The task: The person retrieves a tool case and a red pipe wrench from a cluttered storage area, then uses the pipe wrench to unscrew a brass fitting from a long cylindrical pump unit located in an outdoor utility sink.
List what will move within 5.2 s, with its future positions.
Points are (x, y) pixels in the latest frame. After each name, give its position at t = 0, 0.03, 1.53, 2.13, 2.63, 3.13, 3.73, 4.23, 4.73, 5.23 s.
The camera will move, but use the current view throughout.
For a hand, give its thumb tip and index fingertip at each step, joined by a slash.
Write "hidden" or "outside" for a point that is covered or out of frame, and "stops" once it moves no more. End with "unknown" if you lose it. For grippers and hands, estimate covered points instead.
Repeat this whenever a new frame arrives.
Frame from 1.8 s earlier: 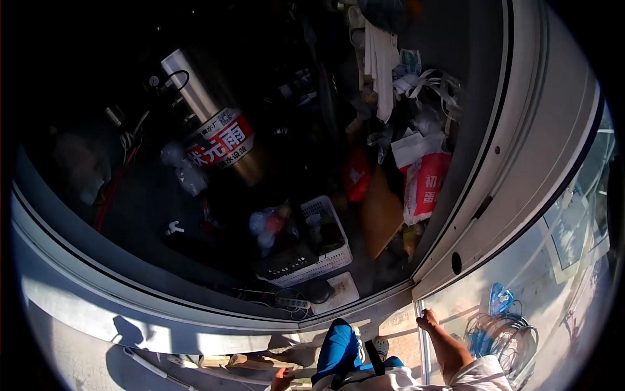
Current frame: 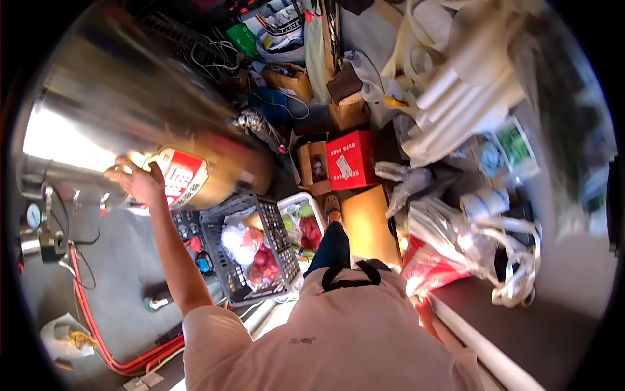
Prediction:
gray plastic tool case: hidden hidden hidden outside outside outside outside outside outside (196, 3)
left hand: (151, 158)/(116, 159) (151, 157)/(117, 157) (203, 113)/(197, 107) (177, 33)/(166, 23) (149, 29)/(137, 36) (142, 52)/(130, 63) (142, 71)/(133, 82) (199, 58)/(187, 56) (235, 89)/(225, 89) (239, 86)/(234, 86)
right hand: (415, 303)/(418, 297) (415, 303)/(418, 297) (274, 69)/(278, 64) (229, 5)/(233, 12) outside/(219, 1) outside outside (244, 25)/(246, 27) (221, 10)/(232, 11) (218, 15)/(224, 16)

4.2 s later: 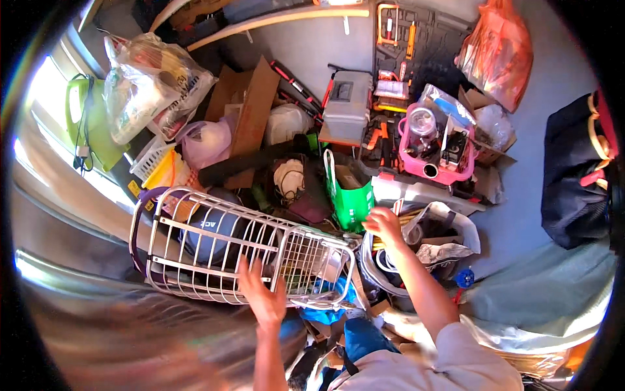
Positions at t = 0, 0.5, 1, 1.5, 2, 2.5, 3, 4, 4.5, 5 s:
gray plastic tool case: (347, 106) (347, 106) (320, 109) (306, 139) (307, 167) (255, 285) outside hidden hidden hidden
left hand: (273, 277)/(252, 261) (304, 348)/(291, 335) (311, 345)/(306, 333) (292, 189)/(301, 189) (299, 194)/(315, 189) (296, 276)/(305, 264) (298, 369)/(309, 344) outside outside outside
right hand: (376, 209)/(375, 207) (355, 109)/(369, 116) (345, 117)/(353, 121) (349, 148)/(354, 157) (348, 192)/(353, 195) (351, 267)/(358, 257) (350, 342)/(355, 330) (337, 337)/(286, 303) outside outside

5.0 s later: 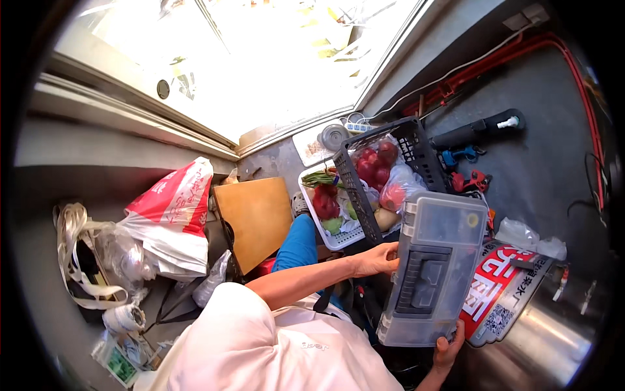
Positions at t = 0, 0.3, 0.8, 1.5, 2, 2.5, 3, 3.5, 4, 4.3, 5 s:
gray plastic tool case: (433, 271) (454, 272) (470, 259) (407, 95) outside outside outside outside outside outside outside
left hand: (407, 266)/(416, 254) (426, 260)/(440, 245) (456, 244)/(459, 229) (374, 64)/(383, 78) outside outside outside outside outside outside outside
right hand: (441, 342)/(449, 320) (456, 338)/(465, 318) (458, 330)/(464, 309) (442, 163)/(440, 154) (346, 10)/(348, 11) outside outside outside outside outside outside

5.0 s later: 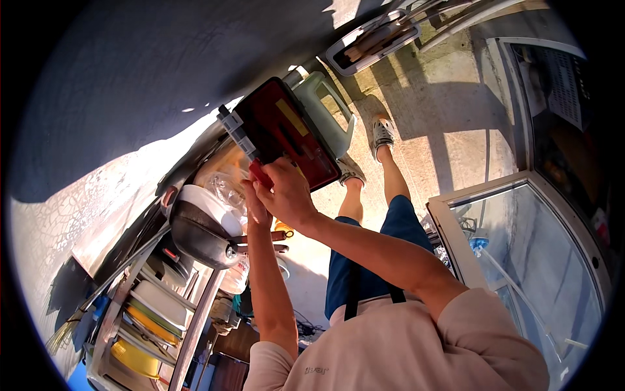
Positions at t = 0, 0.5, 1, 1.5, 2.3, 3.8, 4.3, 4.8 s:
gray plastic tool case: (281, 137) (275, 144) (275, 151) (281, 145) (283, 138) (283, 138) (280, 144) (280, 143)
red tool tray: (291, 134) (282, 138) (287, 143) (397, 104) (372, 71) (374, 48) (359, 54) (359, 54)
red pipe wrench: hidden hidden hidden (287, 142) (287, 142) (287, 142) (287, 142) (295, 131)
left hand: (249, 174)/(261, 164) (277, 201)/(274, 191) (278, 199)/(277, 196) (279, 199)/(275, 188) (274, 213)/(268, 207) (276, 223)/(259, 205) (280, 213)/(277, 211) (281, 200)/(276, 189)
right hand: (259, 184)/(266, 177) (282, 148)/(287, 136) (298, 153)/(303, 143) (398, 114)/(402, 114) (370, 75)/(376, 76) (375, 42)/(376, 44) (338, 94)/(336, 98) (298, 159)/(310, 161)

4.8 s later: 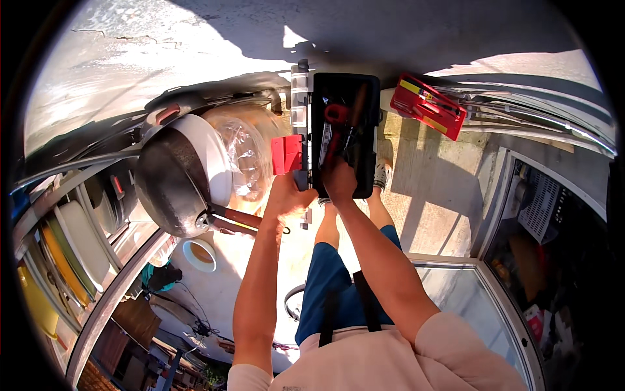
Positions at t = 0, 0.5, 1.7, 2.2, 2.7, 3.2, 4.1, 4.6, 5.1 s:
red pipe wrench: (333, 132) (333, 133) (387, 160) (481, 245) (286, 295) (206, 342) (160, 312) (160, 308) (141, 275)
silver adjustable wrench: (325, 142) (325, 144) (369, 165) (466, 255) (282, 354) (212, 372) (197, 355) (193, 352) (161, 331)
left hand: (311, 190)/(309, 176) (307, 192)/(309, 174) (317, 185)/(314, 169) (369, 165)/(343, 134) (271, 320)/(287, 300) (212, 359)/(210, 355) (272, 353)/(274, 356) (196, 348)/(200, 349) (164, 328)/(167, 331)
right hand: (322, 160)/(330, 167) (320, 161)/(333, 159) (397, 184)/(394, 207) (443, 280)/(442, 280) (322, 336)/(327, 326) (231, 362)/(233, 353) (169, 323)/(171, 322) (168, 320)/(172, 321) (148, 287)/(151, 289)

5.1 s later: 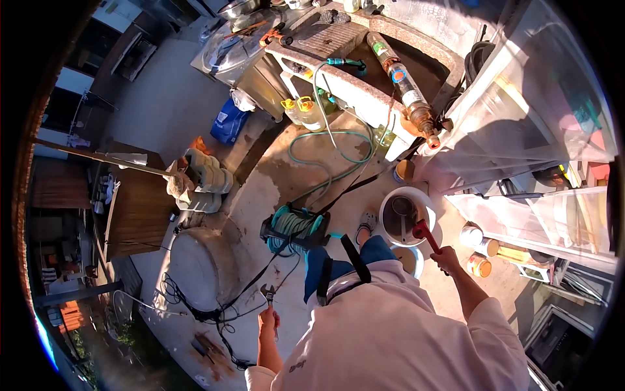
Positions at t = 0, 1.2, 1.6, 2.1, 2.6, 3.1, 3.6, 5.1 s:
red pipe wrench: (426, 235) (364, 214) (392, 155) (409, 157) (415, 154) (410, 161) (406, 157) (404, 129)
silver adjustable wrench: (270, 307) (311, 56) (318, 42) (318, 42) (318, 42) (318, 42) (318, 42) hidden
left hand: (270, 304)/(275, 313) (304, 59)/(301, 57) (337, 60)/(340, 51) (413, 127)/(443, 124) (417, 134)/(448, 135) (415, 139)/(448, 142) (415, 137)/(444, 142) (406, 116)/(436, 123)
right hand: (432, 256)/(437, 262) (343, 212)/(348, 212) (364, 149)/(374, 147) (401, 147)/(396, 146) (399, 147)/(408, 155) (395, 155)/(407, 163) (403, 150)/(410, 156) (405, 130)/(399, 125)

